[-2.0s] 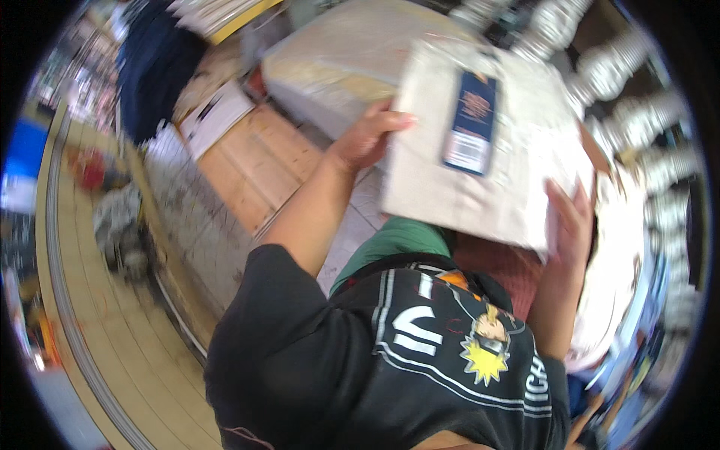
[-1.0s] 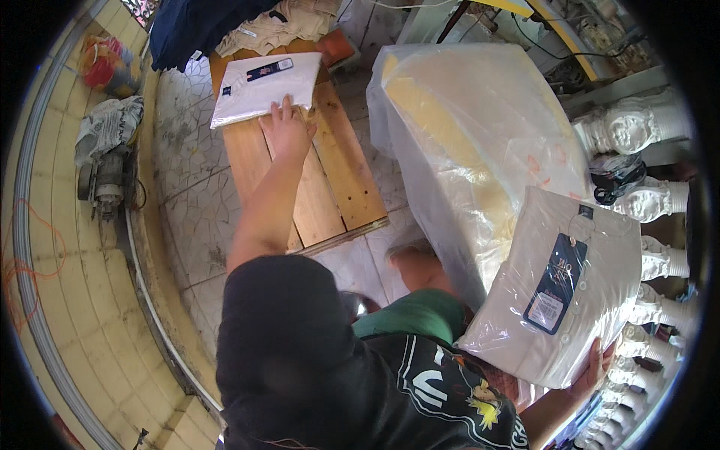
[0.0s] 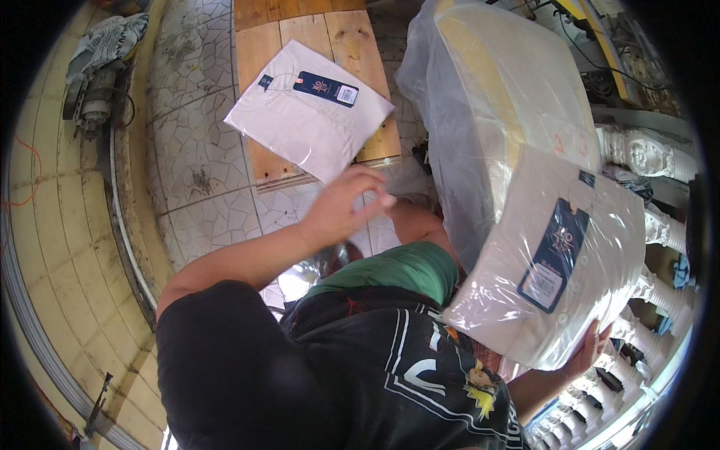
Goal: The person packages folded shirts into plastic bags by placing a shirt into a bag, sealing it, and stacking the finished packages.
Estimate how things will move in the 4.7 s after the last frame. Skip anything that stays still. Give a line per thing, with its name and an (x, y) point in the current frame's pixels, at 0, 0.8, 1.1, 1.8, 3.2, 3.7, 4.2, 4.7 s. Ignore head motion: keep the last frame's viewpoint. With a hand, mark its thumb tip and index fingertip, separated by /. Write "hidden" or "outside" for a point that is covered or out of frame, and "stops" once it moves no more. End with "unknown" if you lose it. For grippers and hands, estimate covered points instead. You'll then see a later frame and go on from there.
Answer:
bagged cream shirt with navy tag: (551, 259) (340, 113) (327, 123) outside (328, 100) (327, 88) (325, 90) (332, 86)
bagged pale pink shirt with navy tag: (309, 110) (309, 110) (309, 110) (241, 1) outside stops
left hand: (383, 206)/(383, 201) (306, 132)/(293, 118) (291, 141)/(271, 137) (289, 23)/(278, 13) (317, 134)/(312, 132) (314, 116)/(303, 116) (305, 123)/(294, 120) (315, 113)/(305, 111)
right hand: (592, 329)/(604, 312) (520, 273)/(530, 226) (516, 286)/(525, 250) (519, 267)/(526, 240) (501, 278)/(510, 252) (499, 287)/(510, 262) (498, 283)/(508, 257) (498, 290)/(509, 265)

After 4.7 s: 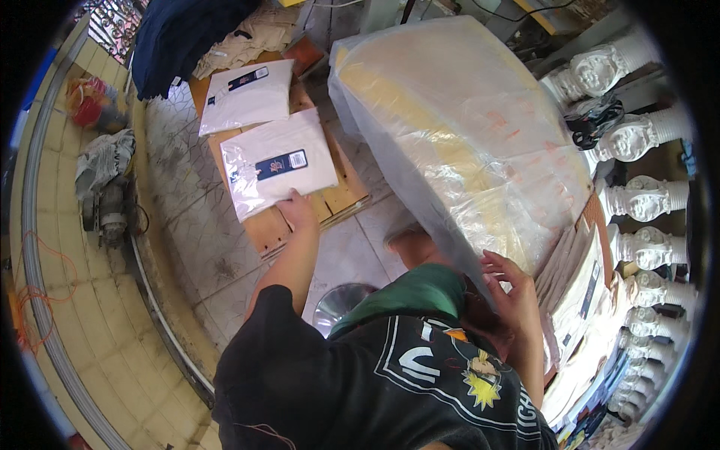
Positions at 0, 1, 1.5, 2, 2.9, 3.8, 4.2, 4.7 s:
bagged cream shirt with navy tag: (279, 164) (285, 157) (310, 161) stops
stack of bagged cream shirts: (578, 292) (578, 292) (578, 292) (578, 292) (559, 291) (560, 295) (557, 299) (568, 270)
left hand: (292, 183)/(286, 184) (320, 135)/(291, 113) (301, 161)/(296, 128) (569, 242)/(560, 217) (575, 247)/(555, 245) (568, 256)/(554, 256) (563, 262)/(551, 257) (547, 232)/(544, 235)
right hand: (487, 279)/(488, 251) (485, 270)/(487, 243) (488, 310)/(494, 286) (592, 358)/(594, 346) (577, 325)/(571, 307) (569, 330)/(572, 310) (566, 336)/(566, 316) (576, 331)/(594, 313)

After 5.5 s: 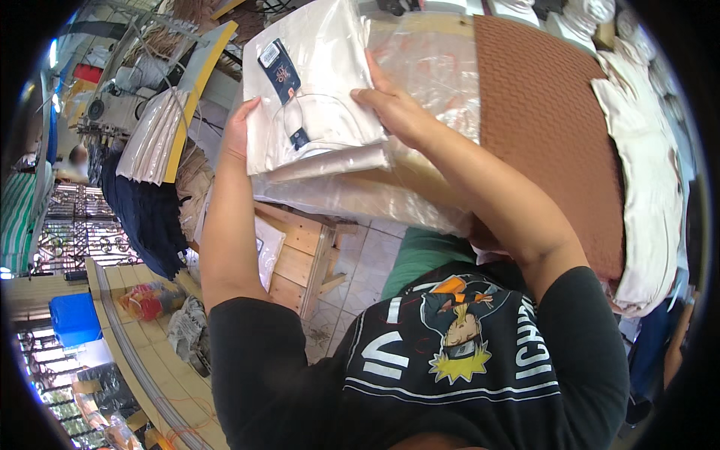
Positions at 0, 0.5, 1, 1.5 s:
stack of bagged cream shirts: (313, 92) (271, 116) (280, 113) (280, 111)
left hand: (259, 99)/(281, 93) (234, 118)/(249, 119) (243, 100)/(258, 107) (245, 99)/(256, 110)
right hand: (354, 94)/(368, 57) (293, 123)/(316, 94) (304, 133)/(335, 106) (304, 141)/(324, 111)

